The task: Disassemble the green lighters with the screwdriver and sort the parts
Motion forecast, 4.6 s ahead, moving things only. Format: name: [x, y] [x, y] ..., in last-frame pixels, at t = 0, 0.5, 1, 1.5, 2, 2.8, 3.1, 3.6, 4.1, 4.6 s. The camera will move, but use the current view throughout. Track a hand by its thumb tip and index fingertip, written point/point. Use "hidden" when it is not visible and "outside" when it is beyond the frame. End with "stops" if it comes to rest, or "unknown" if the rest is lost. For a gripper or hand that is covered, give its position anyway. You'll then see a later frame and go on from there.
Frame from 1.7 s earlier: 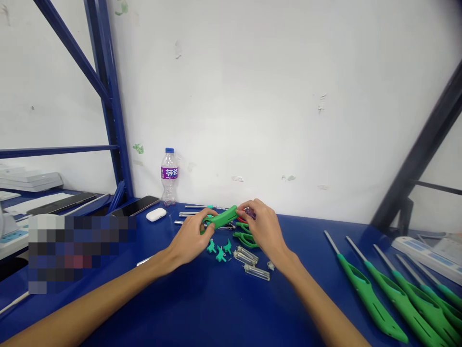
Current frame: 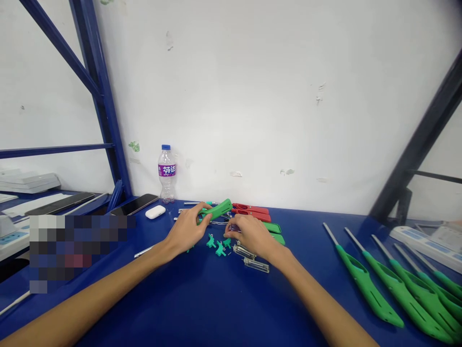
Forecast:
purple-handled screwdriver: [233, 227] [251, 205] [261, 201] [272, 208] [269, 209] [272, 198] [281, 196] hidden hidden hidden
green lighter body shell: [217, 211] [220, 212] [235, 212] [245, 203] [243, 207] [239, 206] [246, 205] [240, 204] [239, 208] [242, 208]
teal lighter trigger: hidden hidden [225, 215] [235, 204] [233, 208] [230, 209] [235, 209] hidden hidden hidden
left hand: [216, 213]/[212, 211] [217, 215]/[214, 212] [220, 222]/[216, 218] [222, 228]/[222, 211] [216, 222]/[215, 213] [218, 225]/[214, 223] [221, 229]/[216, 229] [216, 222]/[219, 209] [216, 221]/[219, 212] [214, 224]/[222, 214]
right hand: [224, 234]/[228, 230] [238, 203]/[240, 201] [244, 191]/[242, 202] [264, 184]/[261, 194] [259, 185]/[256, 195] [251, 184]/[251, 195] [257, 182]/[255, 195] [243, 191]/[249, 202] [246, 196]/[245, 197] [245, 196]/[245, 197]

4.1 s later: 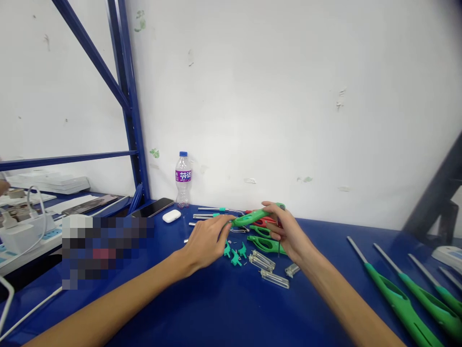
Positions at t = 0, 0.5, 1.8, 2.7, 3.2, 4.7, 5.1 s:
purple-handled screwdriver: hidden hidden [275, 214] [271, 214] [269, 218] hidden [282, 253]
green lighter body shell: [256, 216] [259, 216] [252, 214] [248, 222] [246, 224] [261, 274] [262, 272]
green lighter cover half: hidden hidden [252, 208] [232, 208] [223, 222] [261, 312] [261, 312]
teal lighter trigger: hidden hidden hidden [239, 223] [238, 224] [249, 272] [250, 270]
clear fuel tank: hidden hidden hidden [263, 213] [261, 216] [274, 271] [274, 265]
left hand: [232, 228]/[235, 219] [230, 231]/[238, 221] [228, 226]/[229, 216] [228, 218]/[225, 218] [228, 218]/[225, 222] [243, 265]/[235, 282] [245, 256]/[240, 276]
right hand: [263, 203]/[262, 204] [263, 204]/[261, 204] [254, 203]/[257, 211] [253, 210]/[252, 214] [251, 212]/[251, 215] [273, 282]/[275, 271] [270, 275]/[272, 268]

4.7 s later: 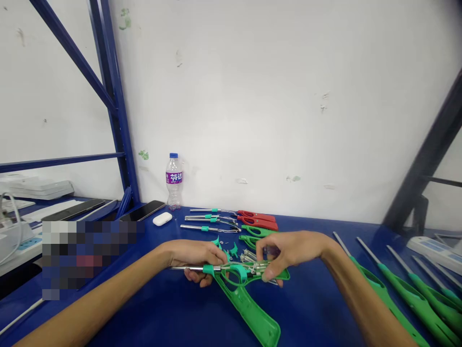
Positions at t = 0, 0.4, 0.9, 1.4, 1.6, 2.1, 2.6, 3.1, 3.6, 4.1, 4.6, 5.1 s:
purple-handled screwdriver: hidden [271, 251] [270, 236] [275, 227] [276, 226] [274, 223] [272, 221] [271, 232] [271, 237] [268, 229] [263, 228] [263, 227]
green lighter body shell: [251, 273] [251, 271] [253, 256] [254, 248] [257, 247] [257, 245] [256, 242] [253, 252] [250, 260] [254, 249] stops
metal nozzle tube with teal collar: [199, 268] [193, 269] hidden hidden hidden hidden hidden [190, 271] [190, 277] [186, 272] hidden hidden
teal lighter trigger: [239, 272] [241, 270] [239, 255] [239, 247] [241, 247] [238, 242] [233, 236] [222, 230] [215, 246] hidden hidden hidden
clear fuel tank: [263, 269] [263, 264] [258, 250] [259, 240] [260, 238] [259, 235] [256, 231] [255, 246] [253, 254] [251, 244] [247, 238] [246, 238]
left hand: [233, 265]/[226, 282] [236, 256]/[231, 276] [237, 255]/[221, 268] [237, 247]/[229, 254] [237, 244]/[233, 240] [233, 237]/[231, 240] [230, 227]/[225, 231] [224, 226]/[219, 227] [222, 242]/[218, 242] [234, 241]/[234, 237] [234, 245]/[235, 246] [233, 242]/[237, 239]
right hand: [261, 280]/[264, 269] [259, 274]/[261, 266] [255, 251]/[258, 253] [255, 239]/[260, 244] [256, 238]/[263, 244] [254, 234]/[260, 238] [252, 229]/[256, 236] [252, 246]/[257, 250] [253, 251]/[258, 255] [248, 243]/[251, 245] [243, 237]/[259, 245] [242, 230]/[259, 242]

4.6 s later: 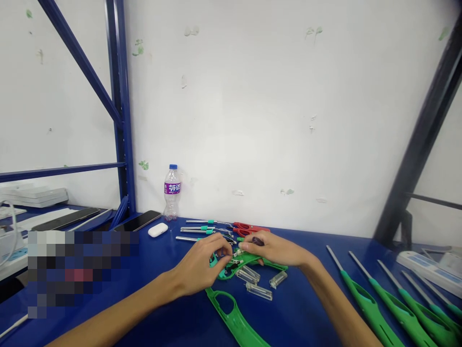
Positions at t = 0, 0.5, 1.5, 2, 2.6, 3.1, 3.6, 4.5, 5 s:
green lighter body shell: [248, 260] [248, 260] [244, 261] [245, 262] [250, 258] [243, 261] [242, 262] [241, 268] [246, 267]
metal nozzle tube with teal collar: hidden hidden hidden hidden [185, 291] hidden hidden [185, 298] [187, 305]
left hand: [229, 257]/[230, 259] [228, 255]/[233, 252] [226, 253]/[232, 258] [221, 254]/[234, 259] [217, 254]/[239, 249] [230, 257]/[234, 259] [227, 262]/[231, 264] [223, 255]/[229, 258] [228, 257]/[228, 262]
right hand: [238, 249]/[253, 258] [237, 243]/[254, 255] [237, 247]/[249, 259] [239, 248]/[257, 261] [244, 239]/[254, 256] [232, 243]/[238, 259] [230, 245]/[238, 259] [234, 253]/[249, 266] [242, 251]/[255, 263]

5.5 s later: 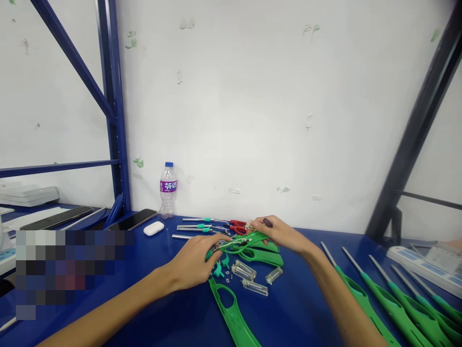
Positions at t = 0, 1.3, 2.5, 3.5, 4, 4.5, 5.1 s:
purple-handled screwdriver: [267, 223] [274, 214] [266, 216] [265, 217] [264, 219] [266, 222] [262, 222]
green lighter body shell: [245, 240] [248, 220] [243, 224] [232, 259] [249, 291] [252, 319] [248, 318]
metal nozzle tube with teal collar: [215, 248] [199, 228] stops
clear fuel tank: [251, 227] [261, 211] [256, 214] [253, 213] [248, 215] stops
left hand: [221, 251]/[230, 241] [211, 234]/[206, 233] [214, 239]/[216, 229] [218, 266]/[221, 257] [217, 286]/[241, 285] [229, 316]/[246, 301] [242, 330]/[247, 302]
right hand: [247, 223]/[253, 237] [256, 212]/[262, 221] [251, 213]/[257, 223] [247, 210]/[248, 221] [245, 210]/[243, 224] [247, 208]/[244, 220] [245, 210]/[242, 224]

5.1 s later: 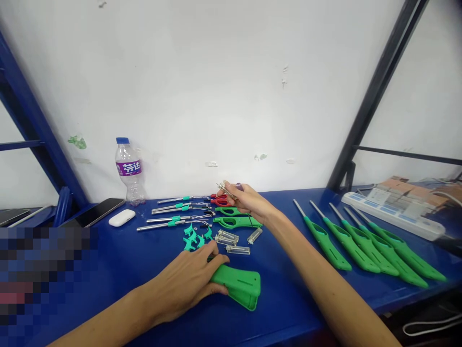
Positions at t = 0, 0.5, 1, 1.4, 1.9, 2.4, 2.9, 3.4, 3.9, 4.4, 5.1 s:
purple-handled screwdriver: [240, 191] [238, 192] [230, 234] [230, 225] [254, 219] [248, 210] [241, 198] [234, 209] [231, 212] [232, 212] [247, 220]
green lighter body shell: [232, 279] [229, 281] [238, 298] [236, 280] [204, 223] [207, 222] [211, 224] [212, 222] [210, 221] [210, 221] [223, 223]
green lighter cover half: [237, 294] [235, 292] [241, 309] [239, 289] [207, 227] [209, 227] [212, 229] [213, 227] [211, 226] [212, 225] [224, 227]
clear fuel tank: [224, 187] [223, 193] [221, 239] [220, 243] [223, 270] stops
clear fuel tank: [255, 235] [255, 235] [255, 235] [255, 235] [256, 237] [229, 245] [219, 250] stops
left hand: [227, 290]/[230, 265] [224, 292]/[233, 274] [231, 317]/[239, 287] [225, 292]/[235, 266] [198, 230]/[202, 216] [201, 231]/[205, 217] [206, 233]/[208, 220] [208, 235]/[210, 216] [206, 232]/[207, 215] [205, 231]/[205, 214] [192, 220]/[200, 208]
right hand: [221, 182]/[220, 197] [218, 185]/[219, 201] [217, 255]/[228, 254] [218, 241]/[222, 243] [251, 236]/[255, 233] [222, 240]/[226, 234] [221, 205]/[225, 213] [219, 227]/[218, 225] [217, 235]/[210, 216] [216, 233]/[211, 217] [235, 237]/[238, 227]

